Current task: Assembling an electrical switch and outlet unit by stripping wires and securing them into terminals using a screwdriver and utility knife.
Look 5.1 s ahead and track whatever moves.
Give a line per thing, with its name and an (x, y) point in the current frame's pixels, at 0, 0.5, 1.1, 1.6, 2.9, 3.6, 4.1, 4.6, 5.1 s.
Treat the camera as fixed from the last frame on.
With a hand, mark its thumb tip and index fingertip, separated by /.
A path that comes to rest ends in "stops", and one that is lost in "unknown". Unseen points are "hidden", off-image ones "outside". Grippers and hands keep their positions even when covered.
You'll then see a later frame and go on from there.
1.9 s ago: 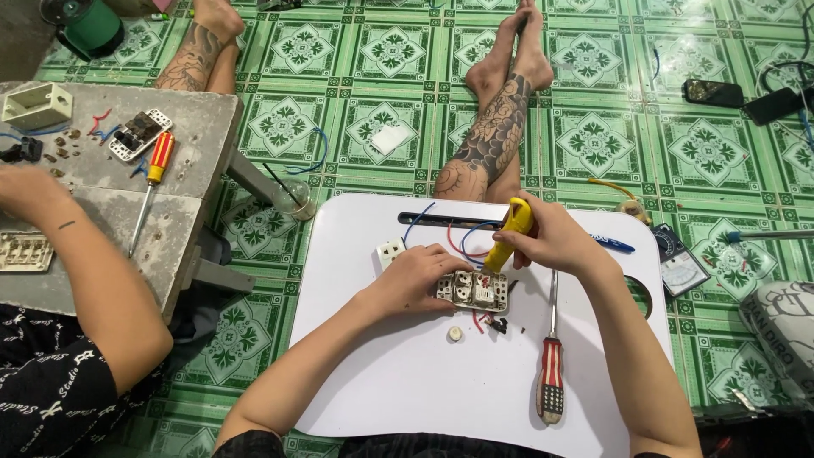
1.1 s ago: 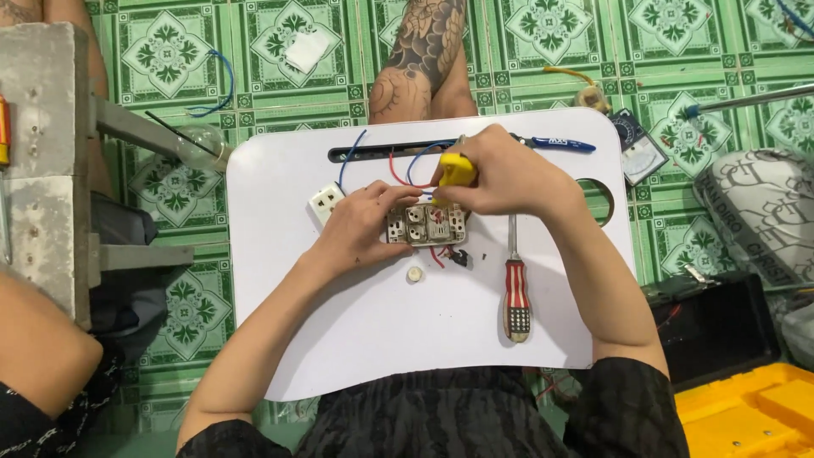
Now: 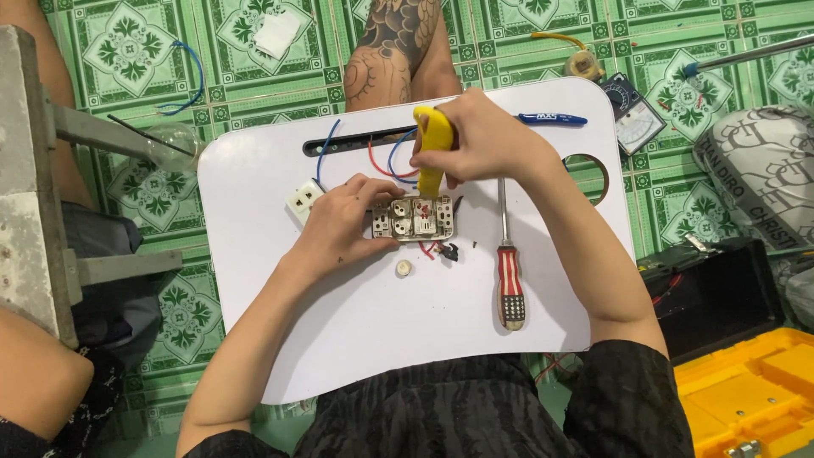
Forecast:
yellow utility knife: (432, 150) (421, 186) (449, 133) (447, 160) (421, 161) (455, 122) (516, 77) (514, 152) (491, 177)
left hand: (401, 247)/(395, 191) (398, 244)/(399, 189) (395, 241)/(400, 182) (398, 232)/(403, 191) (397, 215)/(403, 200) (386, 214)/(402, 199) (393, 224)/(402, 198) (394, 224)/(397, 197) (406, 220)/(395, 170)
right hand: (410, 161)/(423, 156) (406, 198)/(421, 194) (428, 130)/(439, 130) (425, 181)/(421, 163) (403, 181)/(407, 160) (441, 129)/(447, 120) (515, 88)/(521, 72) (523, 169)/(509, 129) (499, 198)/(481, 151)

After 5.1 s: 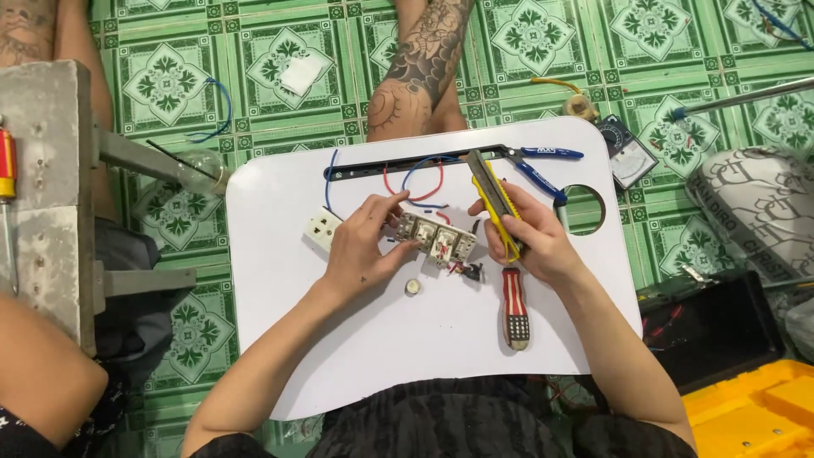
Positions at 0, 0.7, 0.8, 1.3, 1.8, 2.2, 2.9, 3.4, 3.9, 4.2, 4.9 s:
yellow utility knife: (495, 204) (499, 206) (499, 207) (468, 241) (461, 239) (459, 239) (463, 242) (453, 243) stops
white switch plate: (435, 238) (431, 239) (432, 242) (415, 225) (414, 230) (412, 231) (414, 240) stops
left hand: (416, 242)/(407, 196) (412, 252)/(408, 211) (409, 243)/(408, 212) (389, 211)/(392, 201) (393, 215)/(394, 207) (393, 218)/(396, 209) (398, 229)/(405, 223) (396, 232)/(402, 229) (406, 240)/(406, 235) stops
right hand: (502, 223)/(486, 181) (499, 222)/(489, 188) (498, 225)/(490, 190) (471, 242)/(460, 226) (465, 244)/(455, 226) (467, 243)/(455, 225) (476, 247)/(458, 233) (469, 245)/(449, 235) (477, 251)/(461, 239) (475, 245)/(458, 233) (461, 250)/(450, 234)

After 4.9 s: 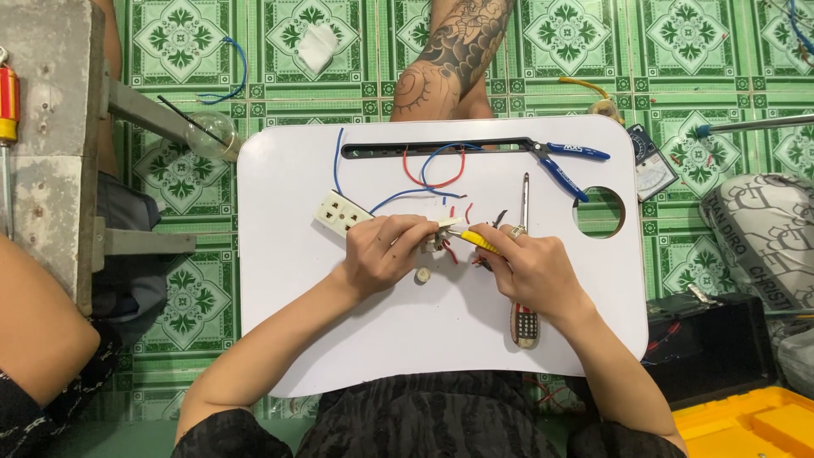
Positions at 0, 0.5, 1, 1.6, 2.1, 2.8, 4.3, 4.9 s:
yellow utility knife: (480, 242) (488, 233) (499, 230) (505, 233) (486, 247) (491, 241) (513, 210) (508, 210)
white switch plate: (435, 235) (440, 225) (441, 219) (440, 212) (441, 210) (438, 213) (443, 210) (406, 181)
left hand: (437, 231)/(438, 224) (430, 217)/(434, 204) (438, 220)/(424, 184) (443, 223)/(432, 195) (444, 233)/(440, 227) (409, 197)/(409, 200) (423, 213)/(424, 205) (389, 199)/(401, 170)
right hand: (482, 246)/(473, 228) (484, 239)/(477, 222) (489, 231)/(484, 213) (498, 236)/(484, 231) (481, 249)/(466, 240) (485, 246)/(471, 237) (508, 223)/(520, 192) (513, 216)/(514, 191)

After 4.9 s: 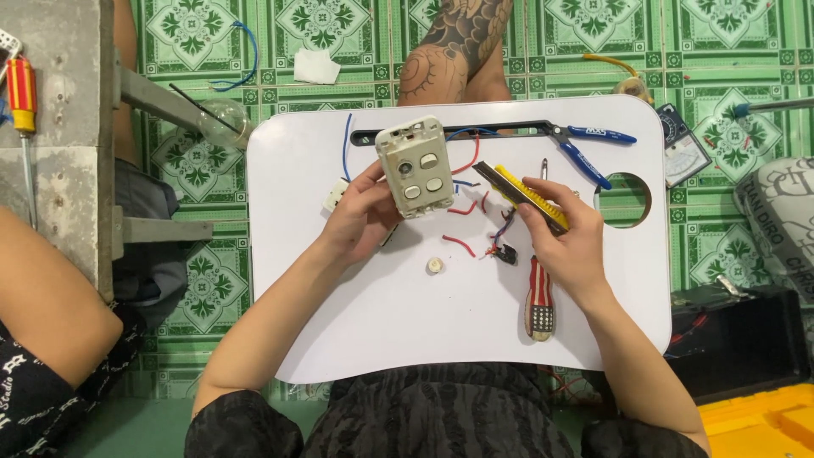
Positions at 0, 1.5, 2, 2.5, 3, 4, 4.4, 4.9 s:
white switch plate: (415, 167) (425, 184) (445, 214) (465, 226) (465, 223) (464, 234) stops
small round white knob: (435, 265) hidden (499, 228) (487, 226) (483, 229) (481, 238) (478, 236) (475, 240)
left hand: (397, 186)/(409, 155) (400, 193)/(413, 153) (427, 221)/(436, 175) (453, 245)/(461, 199) (451, 235)/(456, 201) (455, 247)/(450, 204) stops
right hand: (528, 203)/(529, 176) (448, 265)/(445, 252) (501, 239)/(500, 212) (485, 237)/(493, 219) (483, 234)/(484, 230) (491, 242)/(477, 245) (482, 239)/(476, 242) (480, 247)/(476, 253)

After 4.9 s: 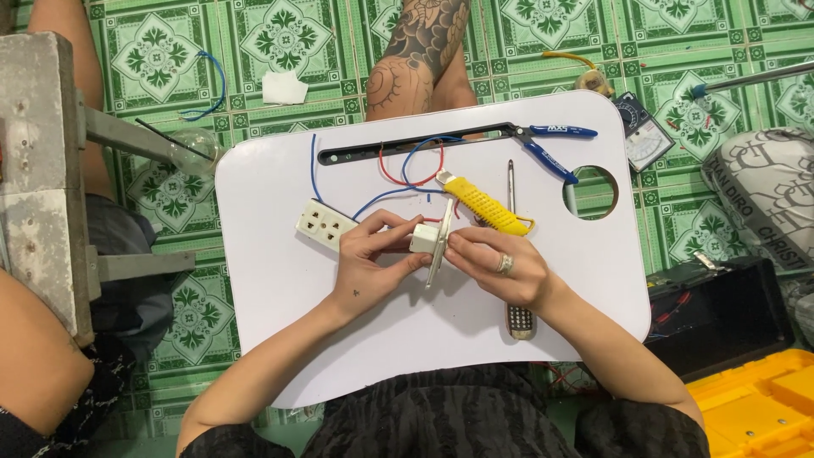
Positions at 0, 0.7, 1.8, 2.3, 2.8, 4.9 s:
left hand: (431, 257)/(420, 213) (442, 261)/(429, 198) (439, 256)/(431, 199) (431, 265)/(436, 207) (442, 275)/(444, 210) unknown
right hand: (450, 251)/(446, 257) (437, 254)/(459, 200) (434, 246)/(428, 229) (437, 245)/(431, 236) (435, 250)/(433, 245) (467, 315)/(461, 323)

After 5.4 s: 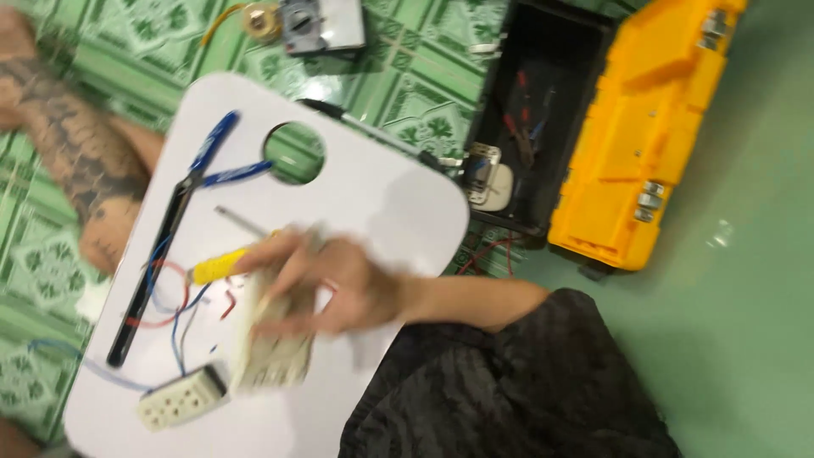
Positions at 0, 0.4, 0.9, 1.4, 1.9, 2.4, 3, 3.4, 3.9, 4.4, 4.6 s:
white switch plate: (275, 331) (519, 47) (517, 78) (518, 122) hidden hidden (503, 163) stops
triple socket block with blue wires: (181, 399) (181, 399) (168, 409) (182, 416) (182, 430) (200, 427) (192, 432) outside outside stops
double outlet plate with wires: (480, 172) (480, 172) (480, 172) (481, 170) (482, 169) (484, 168) (516, 118) (147, 357) (159, 400) (156, 392) (149, 377)
right hand: (271, 334)/(276, 299) (532, 18)/(549, 18) (544, 78)/(541, 58) (524, 112)/(522, 105) (504, 154)/(495, 151) (484, 170)/(488, 154) (547, 109)/(560, 112) (223, 303)/(215, 347) (203, 365)/(194, 361) (224, 380)/(142, 351) (206, 356)/(124, 333)

